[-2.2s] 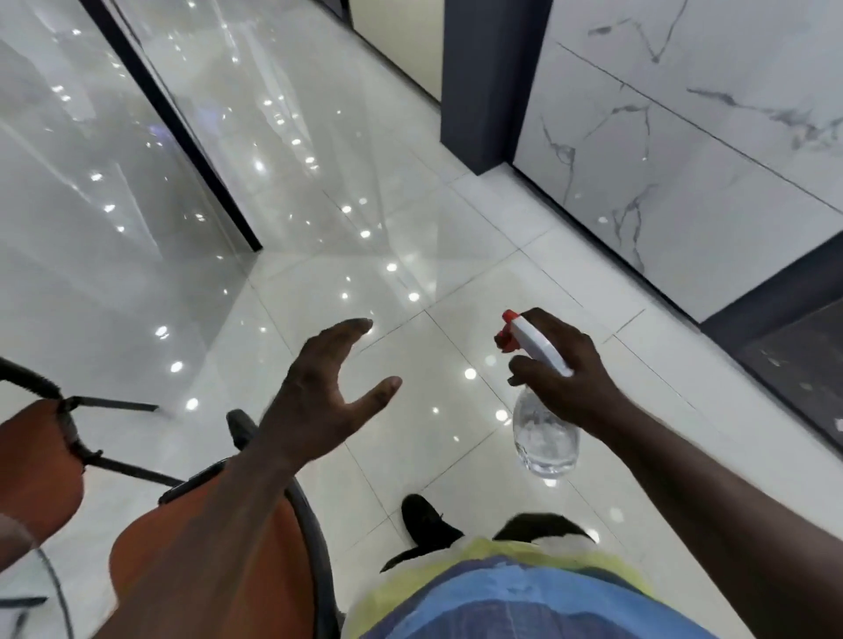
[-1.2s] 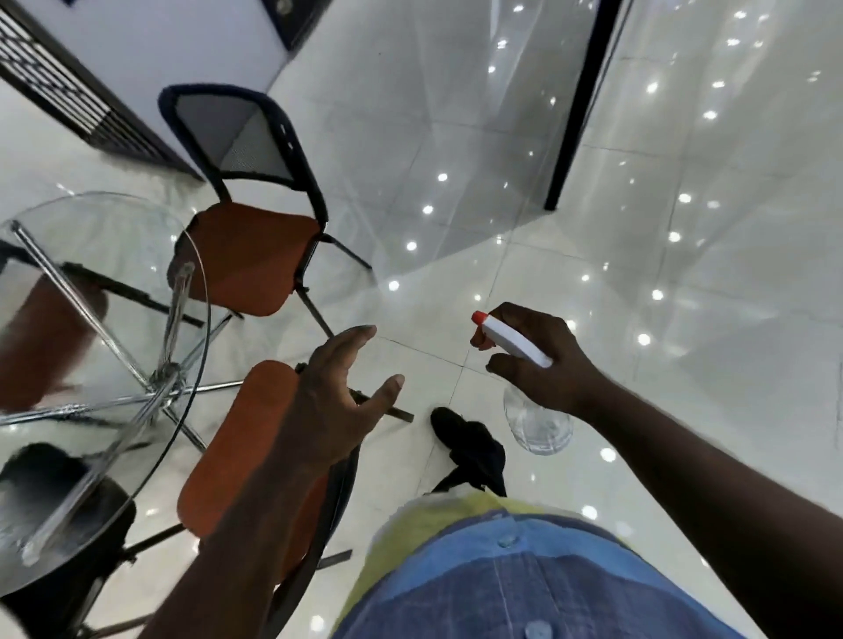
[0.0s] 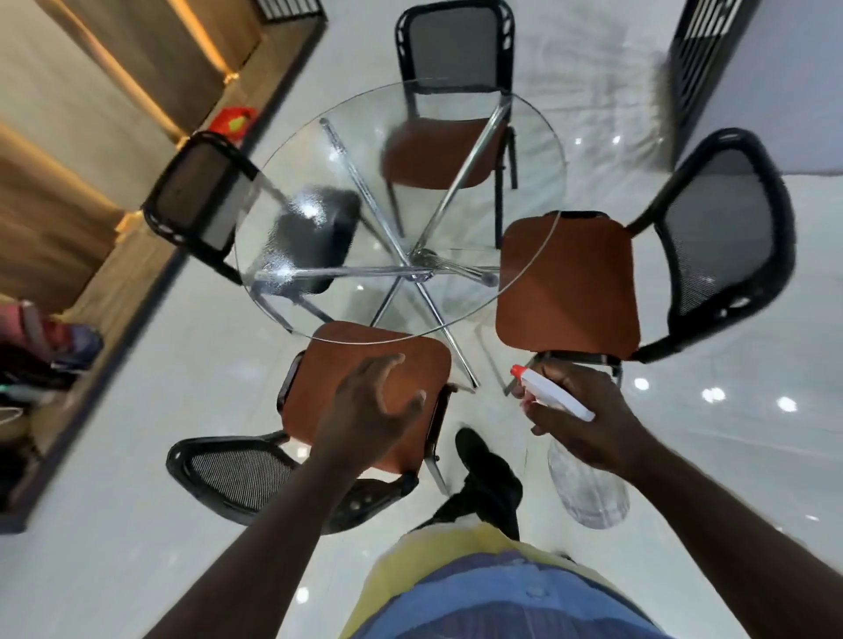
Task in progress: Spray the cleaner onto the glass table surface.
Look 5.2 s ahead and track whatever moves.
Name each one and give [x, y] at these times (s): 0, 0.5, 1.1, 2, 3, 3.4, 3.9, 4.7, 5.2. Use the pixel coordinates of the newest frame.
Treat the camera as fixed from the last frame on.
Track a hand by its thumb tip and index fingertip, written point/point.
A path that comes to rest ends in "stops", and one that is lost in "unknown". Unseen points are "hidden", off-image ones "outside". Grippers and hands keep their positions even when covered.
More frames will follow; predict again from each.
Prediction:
clear spray bottle with white and red trigger: [578, 457] [506, 306] [487, 276] [462, 275] [563, 262] [544, 253] [514, 240] [496, 255] [466, 271]
left hand: [421, 395]/[402, 356] [403, 321]/[381, 309] [405, 355]/[373, 334] [400, 361]/[373, 332] [432, 343]/[405, 326] [426, 341]/[407, 323] [426, 339]/[408, 321] [413, 340]/[397, 321] [363, 352]/[374, 345]
right hand: [528, 405]/[523, 393] [466, 286]/[462, 279] [438, 271]/[441, 267] [416, 276]/[415, 263] [516, 250]/[510, 243] [499, 241]/[493, 235] [471, 224]/[469, 220] [446, 240]/[448, 241] [413, 259]/[417, 262]

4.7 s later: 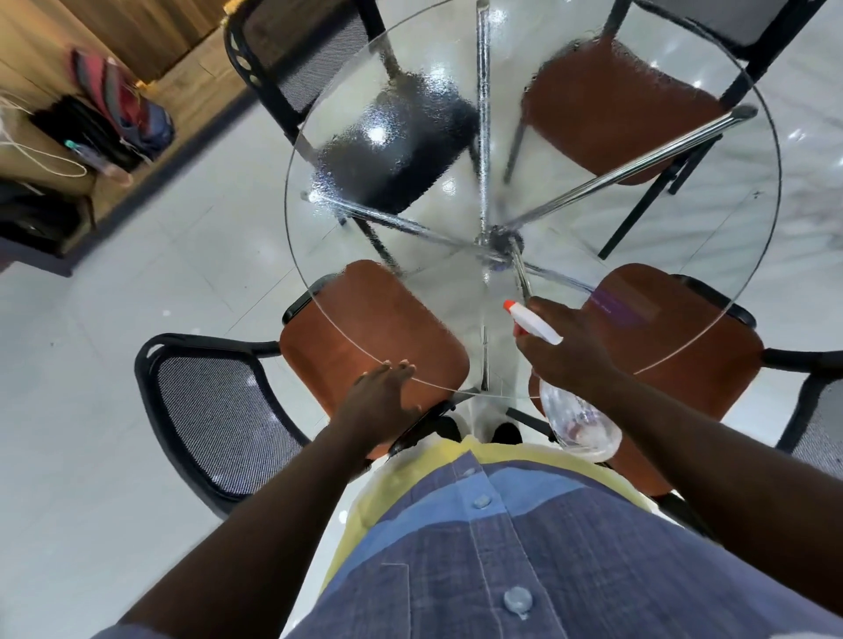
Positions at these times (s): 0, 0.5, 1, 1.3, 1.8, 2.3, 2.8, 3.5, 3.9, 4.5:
clear spray bottle with white and red trigger: [568, 397] [516, 394] [532, 443] [619, 493] [695, 462] [719, 368] [761, 397] [706, 474] outside hidden
left hand: [412, 410]/[411, 368] [346, 401]/[361, 404] [396, 382]/[401, 346] [450, 376]/[459, 331] [525, 362]/[523, 315] [563, 349]/[547, 304] [573, 350]/[565, 300] [557, 342]/[574, 289] [718, 454]/[787, 389] unknown
right hand: [519, 331]/[523, 329] [462, 334]/[467, 332] [493, 384]/[492, 381] [582, 411]/[577, 397] [662, 378]/[665, 375] [665, 308]/[666, 301] [722, 329]/[724, 325] [697, 398]/[700, 387] outside unknown

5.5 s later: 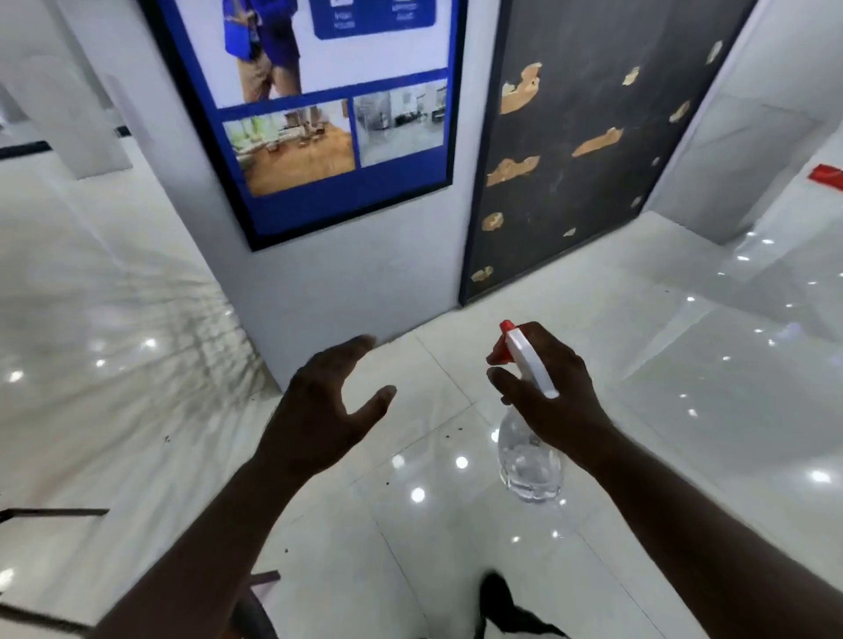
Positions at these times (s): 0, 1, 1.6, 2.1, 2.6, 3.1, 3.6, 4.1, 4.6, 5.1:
clear spray bottle with white and red trigger: [528, 430] [96, 341] outside outside outside outside outside outside outside outside
left hand: [394, 391]/[373, 336] outside outside outside outside outside outside outside outside outside
right hand: [494, 365]/[501, 354] [56, 356]/[16, 355] outside outside outside outside outside outside outside outside

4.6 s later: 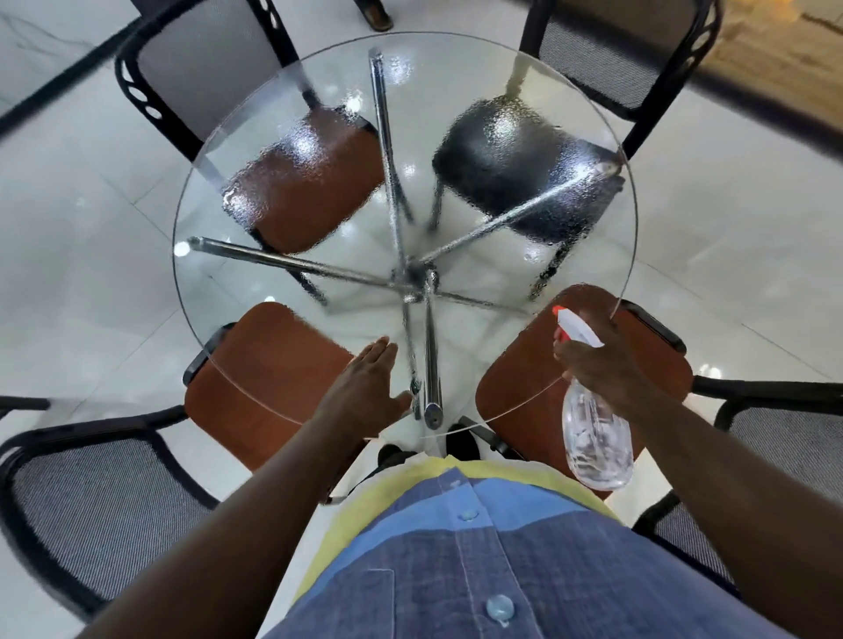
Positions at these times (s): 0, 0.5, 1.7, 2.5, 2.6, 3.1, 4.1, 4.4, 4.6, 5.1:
clear spray bottle with white and red trigger: [593, 412] [604, 344] [371, 381] [463, 533] [482, 543] outside hidden hidden hidden outside
left hand: [412, 387]/[391, 334] [414, 343]/[393, 289] [283, 435]/[249, 390] [315, 445]/[313, 378] [331, 441]/[333, 371] [500, 487]/[528, 404] outside outside outside outside
right hand: [556, 351]/[565, 319] [569, 273]/[574, 263] [322, 344]/[322, 340] [476, 435]/[498, 407] [493, 437]/[520, 405] [640, 592]/[660, 565] unknown

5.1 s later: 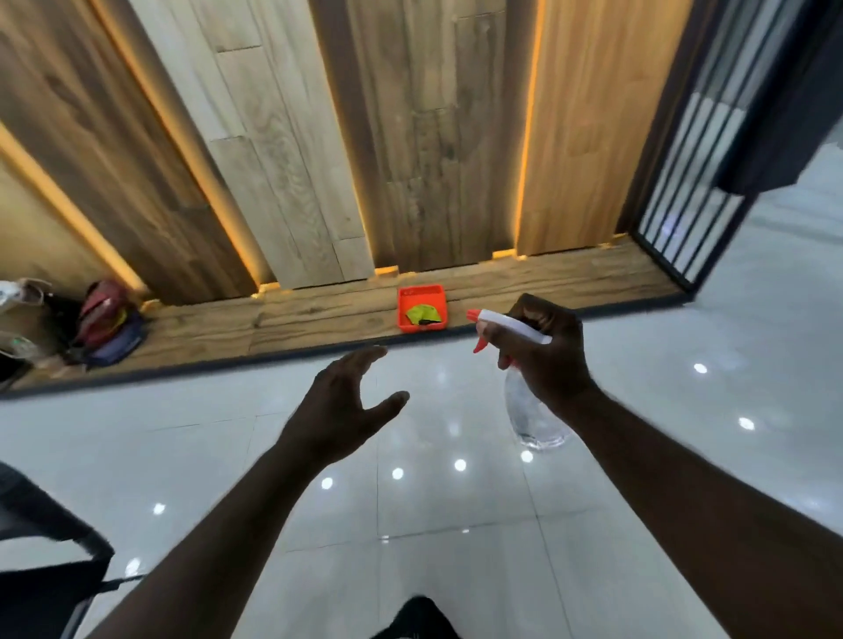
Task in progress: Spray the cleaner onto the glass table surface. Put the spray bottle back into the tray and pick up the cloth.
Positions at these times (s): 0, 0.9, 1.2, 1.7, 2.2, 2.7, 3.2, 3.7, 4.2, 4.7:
clear spray bottle with white and red trigger: [529, 393] [451, 241] [444, 238] [436, 261] [438, 300] [435, 309] stops
yellow-green cloth with black trim: [423, 314] [423, 314] [423, 314] [423, 314] [423, 314] [423, 314] [423, 314] [410, 301] [394, 220] [368, 175]
left hand: [403, 385]/[381, 337] [387, 192]/[377, 178] [387, 184]/[377, 177] [378, 206]/[374, 208] [395, 252]/[390, 255] [401, 273]/[398, 275] [399, 283]/[396, 286] [392, 283]/[389, 286] [386, 206]/[381, 207] [334, 135]/[331, 140]
right hand: [475, 312]/[497, 330] [428, 162]/[434, 166] [420, 163]/[425, 164] [411, 196]/[416, 191] [418, 246]/[421, 244] [417, 268]/[419, 265] [422, 308]/[417, 311] [420, 292]/[414, 292] [389, 195]/[382, 190] [362, 144]/[367, 141]

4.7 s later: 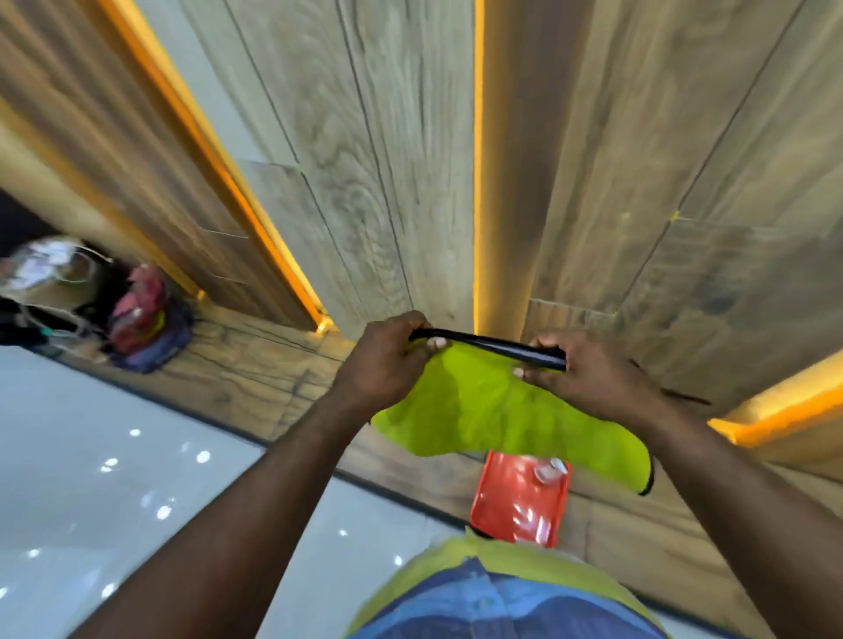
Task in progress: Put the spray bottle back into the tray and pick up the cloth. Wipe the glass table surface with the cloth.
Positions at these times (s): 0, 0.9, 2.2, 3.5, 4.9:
yellow-green cloth with black trim: [501, 406] [415, 526] outside hidden hidden
left hand: [439, 337]/[428, 345] [351, 631]/[307, 600] unknown
right hand: [513, 375]/[532, 370] [330, 527]/[308, 529] unknown

